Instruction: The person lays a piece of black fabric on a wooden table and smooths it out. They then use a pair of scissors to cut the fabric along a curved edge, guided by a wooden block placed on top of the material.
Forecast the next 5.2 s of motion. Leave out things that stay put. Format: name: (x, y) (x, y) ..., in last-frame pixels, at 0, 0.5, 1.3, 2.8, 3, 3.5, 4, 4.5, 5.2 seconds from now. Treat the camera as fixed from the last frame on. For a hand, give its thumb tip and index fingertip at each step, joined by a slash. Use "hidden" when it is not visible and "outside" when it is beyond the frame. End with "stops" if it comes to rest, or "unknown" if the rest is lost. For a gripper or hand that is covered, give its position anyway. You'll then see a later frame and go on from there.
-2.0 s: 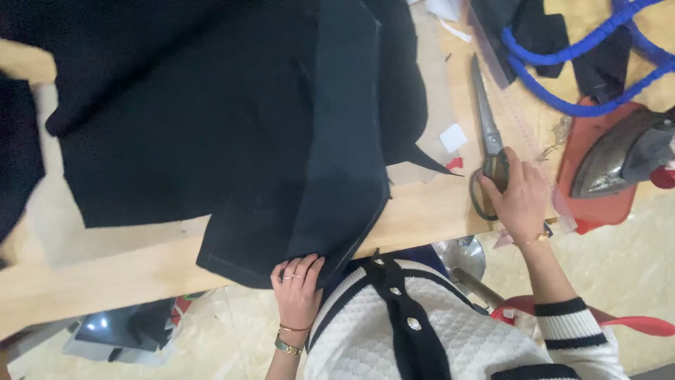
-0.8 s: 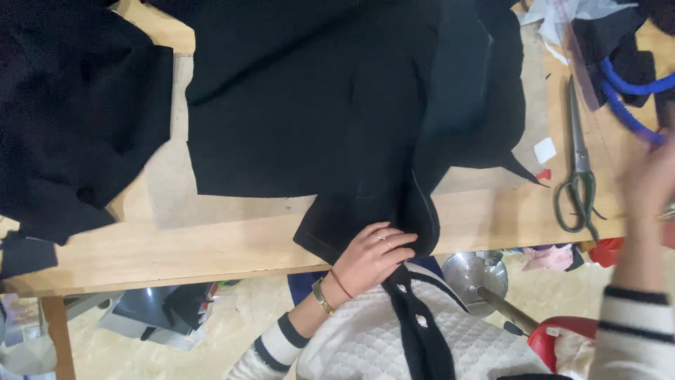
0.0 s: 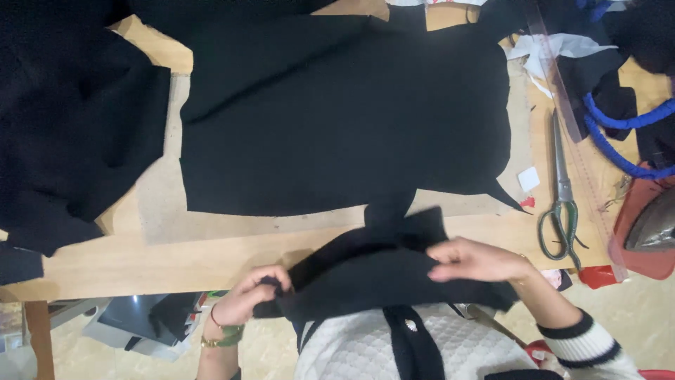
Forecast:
shaped black fabric panel: (369, 272) (361, 252) (361, 252) hidden hidden hidden hidden hidden (368, 256)
large black fabric with gray interfacing: (346, 114) (346, 115) (336, 117) (333, 185) (330, 181) (328, 183) (327, 199) (320, 210) (323, 219)
left hand: (276, 292)/(286, 293) (251, 203)/(256, 192) (226, 200)/(235, 194) (233, 118)/(220, 101) (358, 164)/(354, 131) (249, 158)/(236, 127) (340, 297)/(335, 278) (311, 302)/(305, 282) (314, 298)/(303, 286)
right hand: (429, 275)/(459, 263) (468, 192)/(450, 171) (541, 185)/(506, 159) (374, 138)/(373, 136) (424, 48)/(444, 18) (411, 229)/(403, 211) (423, 286)/(417, 261) (440, 286)/(425, 267) (431, 221)/(427, 213)

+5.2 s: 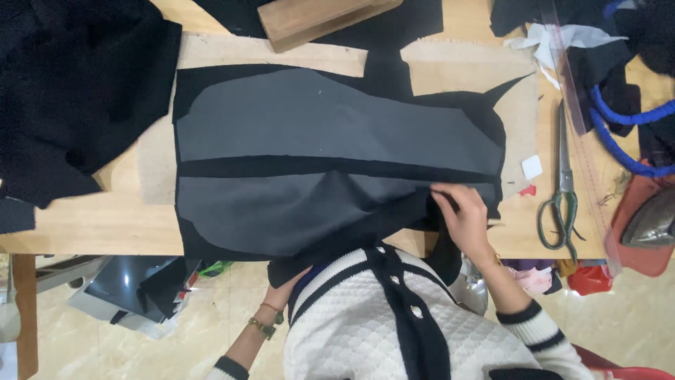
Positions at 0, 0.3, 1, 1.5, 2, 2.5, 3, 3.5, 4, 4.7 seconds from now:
shaped black fabric panel: (369, 230) (366, 224) (365, 211) (326, 135) (323, 130) (320, 145) (326, 118) (330, 96) (326, 134) (333, 130)
left hand: (311, 270)/(300, 261) (310, 263)/(315, 263) (218, 233)/(200, 201) (209, 150)/(206, 144) (212, 128)/(207, 130) (163, 128)/(150, 123) (198, 118)/(194, 103) (160, 111)/(150, 108) (195, 142)/(191, 142) (189, 137)/(183, 134)
right hand: (434, 196)/(431, 188) (426, 174)/(424, 169) (551, 199)/(546, 192) (438, 171)/(438, 137) (465, 184)/(468, 168) (471, 131)/(471, 125) (479, 136)/(484, 127) (505, 106)/(501, 96) (468, 133)/(476, 124) (466, 139)/(473, 132)

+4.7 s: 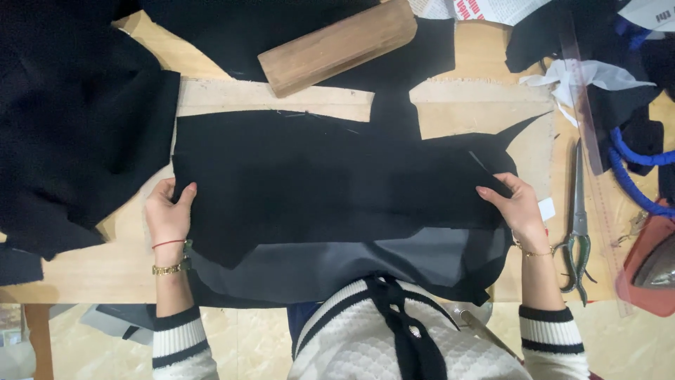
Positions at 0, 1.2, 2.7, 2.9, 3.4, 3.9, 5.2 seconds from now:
shaped black fabric panel: (337, 182) (331, 189) (330, 184) (333, 193) (335, 196) (333, 195) (332, 190)
left hand: (191, 185)/(185, 181) (197, 191)/(182, 199) (192, 234)/(196, 227) (195, 217)/(176, 210) (252, 206)/(243, 194) (385, 236)/(390, 230) (234, 194)/(209, 184)
right hand: (475, 189)/(483, 180) (486, 186)/(495, 179) (383, 235)/(378, 228) (395, 231)/(389, 216) (455, 195)/(455, 180) (481, 191)/(496, 181) (399, 200)/(398, 187)

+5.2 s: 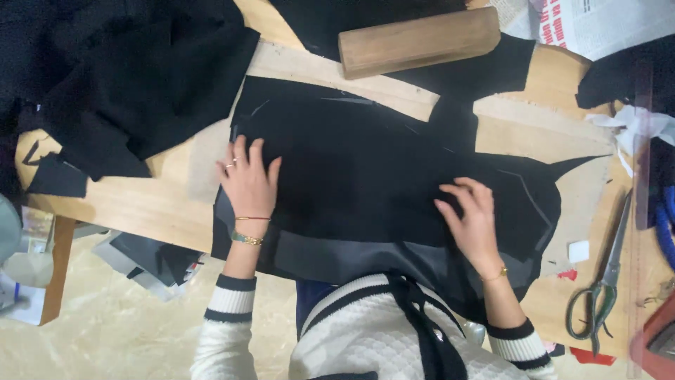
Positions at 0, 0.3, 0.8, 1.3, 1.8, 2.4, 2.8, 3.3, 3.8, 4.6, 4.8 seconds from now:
wooden block: (419, 42) (419, 42) (419, 42) (419, 42) (419, 42) (419, 42) (419, 42) (419, 42) (415, 41) (404, 80) (382, 150)
left hand: (279, 158)/(260, 142) (343, 234)/(337, 203) (305, 214)/(309, 211) (353, 206)/(340, 176) (422, 230)/(425, 198) (429, 228)/(432, 198) (428, 234)/(435, 205) (424, 236)/(424, 210) (365, 190)/(358, 164) (295, 174)/(281, 153) (296, 175)/(283, 154)
right hand: (439, 202)/(442, 188) (415, 198)/(410, 183) (392, 202)/(382, 188) (409, 204)/(402, 187) (474, 224)/(481, 201) (520, 211)/(531, 214) (534, 208)/(545, 209) (474, 201)/(485, 184) (424, 70)/(424, 24) (392, 113)/(399, 55) (372, 174)/(375, 126)

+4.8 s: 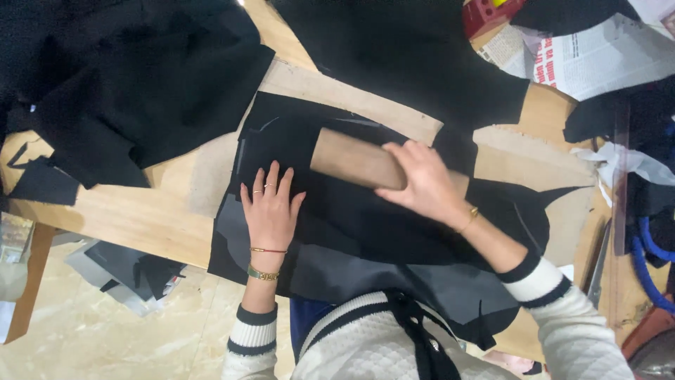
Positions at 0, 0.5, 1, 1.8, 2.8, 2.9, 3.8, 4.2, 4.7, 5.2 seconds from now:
large green-handled scissors: (594, 283) (594, 283) (651, 329) outside outside outside outside outside outside outside
left hand: (303, 192)/(291, 171) (304, 194)/(291, 171) (434, 270)/(435, 253) (531, 318)/(543, 289) (528, 287)/(533, 278) (519, 284)/(527, 273) (527, 296)/(540, 285) (524, 313)/(537, 291) (544, 299)/(552, 275) (527, 278)/(533, 251)
right hand: (381, 195)/(386, 149) (394, 219)/(410, 171) (577, 324)/(604, 317) (610, 353)/(623, 324) (651, 354)/(628, 339) (669, 361)/(629, 361) outside outside outside outside/(626, 346)

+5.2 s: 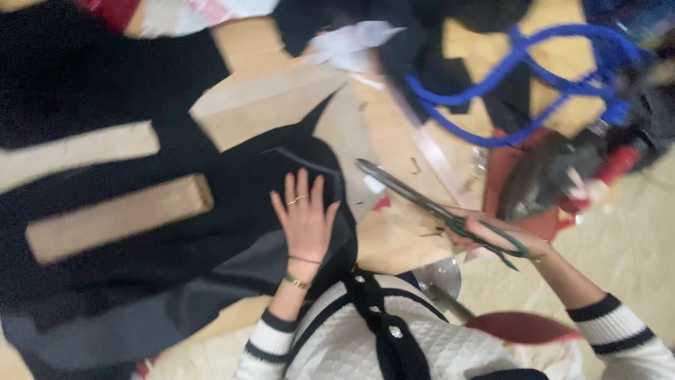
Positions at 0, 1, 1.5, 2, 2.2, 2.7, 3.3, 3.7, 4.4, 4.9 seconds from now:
large green-handled scissors: (441, 212) (397, 195) (397, 196) (398, 196) (398, 196) (392, 197) (373, 196) (364, 196) (358, 201) (349, 199)
left hand: (338, 204)/(320, 179) (343, 202)/(324, 180) (342, 202)/(323, 181) (342, 201)/(323, 181) (342, 200)/(322, 181) (356, 202)/(329, 186) (348, 198)/(334, 190) (334, 203)/(331, 202) (322, 209)/(318, 211) (315, 213)/(310, 216)
right hand: (464, 214)/(427, 217) (419, 195)/(394, 201) (418, 197)/(394, 203) (419, 197)/(395, 203) (416, 195)/(393, 202) (412, 199)/(389, 207) (389, 201)/(365, 188) (378, 205)/(356, 190) (367, 209)/(356, 193) (356, 210)/(347, 196)

